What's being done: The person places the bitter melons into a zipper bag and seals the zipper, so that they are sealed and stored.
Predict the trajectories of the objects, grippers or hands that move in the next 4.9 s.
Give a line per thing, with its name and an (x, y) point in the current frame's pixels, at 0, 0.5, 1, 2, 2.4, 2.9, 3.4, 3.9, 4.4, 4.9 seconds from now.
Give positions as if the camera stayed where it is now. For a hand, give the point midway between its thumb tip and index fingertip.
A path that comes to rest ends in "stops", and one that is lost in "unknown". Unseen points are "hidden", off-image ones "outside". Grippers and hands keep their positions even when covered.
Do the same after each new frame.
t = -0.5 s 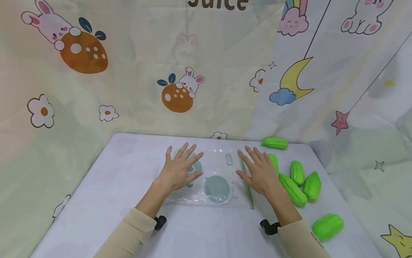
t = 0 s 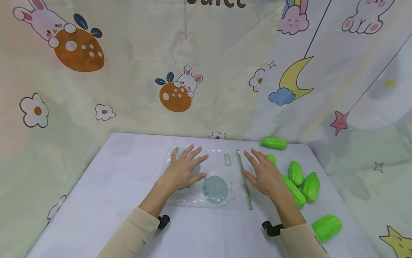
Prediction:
left hand: (207, 166) (214, 170) (221, 172) (236, 184) (238, 185) (241, 188) (249, 192) (251, 197) stops
right hand: (246, 162) (248, 164) (254, 163) (267, 162) (270, 164) (274, 169) (274, 171) (275, 172) (271, 173) (271, 173)

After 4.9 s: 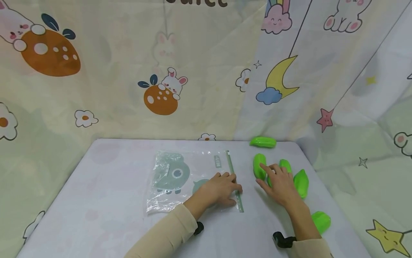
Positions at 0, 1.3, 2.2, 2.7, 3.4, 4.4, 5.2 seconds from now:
clear zipper bag with green print: (194, 181) (193, 181) (187, 181) (187, 181) stops
left hand: (240, 200) (235, 199) (230, 200) (228, 199) (226, 198) (226, 200) (223, 210)
right hand: (261, 174) (255, 174) (240, 175) (235, 173) (226, 182) stops

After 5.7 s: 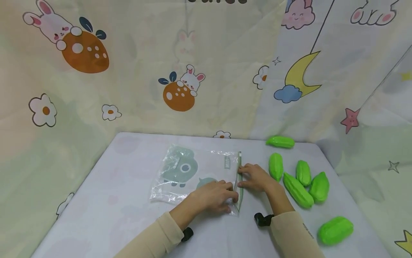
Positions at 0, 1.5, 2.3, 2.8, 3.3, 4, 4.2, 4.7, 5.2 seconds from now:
left hand: (235, 208) (226, 203) (223, 189) stops
right hand: (239, 179) (239, 180) (238, 180) (239, 180) (239, 180) (239, 178) (240, 177) (244, 174) (260, 180)

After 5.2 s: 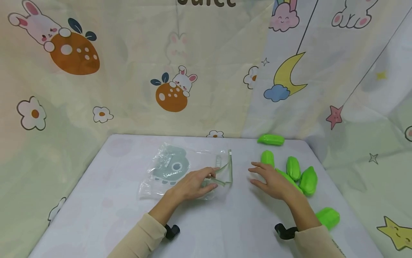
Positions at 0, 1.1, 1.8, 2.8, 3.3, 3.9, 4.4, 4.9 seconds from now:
clear zipper bag with green print: (189, 173) (185, 170) (184, 170) (184, 170) (180, 169) stops
green bitter melon: (291, 183) (291, 183) (291, 183) (282, 183) (284, 180) (274, 172) (267, 166) (262, 165)
left hand: (217, 184) (212, 180) (211, 179) (210, 178) (206, 176) stops
right hand: (253, 177) (270, 172) (279, 182) (281, 185) (283, 182) (273, 174) (267, 168) (261, 168)

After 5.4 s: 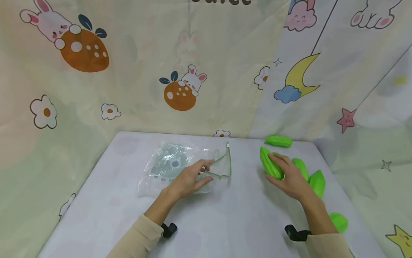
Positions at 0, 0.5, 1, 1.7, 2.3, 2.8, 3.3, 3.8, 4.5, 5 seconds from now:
green bitter melon: (272, 164) (273, 161) (275, 161) (274, 163) (262, 161) (251, 161) (242, 163) (239, 165) (234, 160) (231, 159)
right hand: (272, 167) (272, 164) (274, 164) (273, 166) (261, 164) (249, 163) (240, 166) (238, 167) (234, 164) (234, 162)

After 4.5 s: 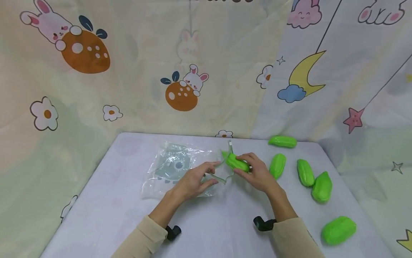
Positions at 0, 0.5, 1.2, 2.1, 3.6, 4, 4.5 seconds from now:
green bitter melon: (236, 162) (233, 161) (231, 161) (228, 162) (227, 168) stops
right hand: (236, 165) (237, 164) (237, 164) (237, 163) (262, 162) (269, 160) (273, 160)

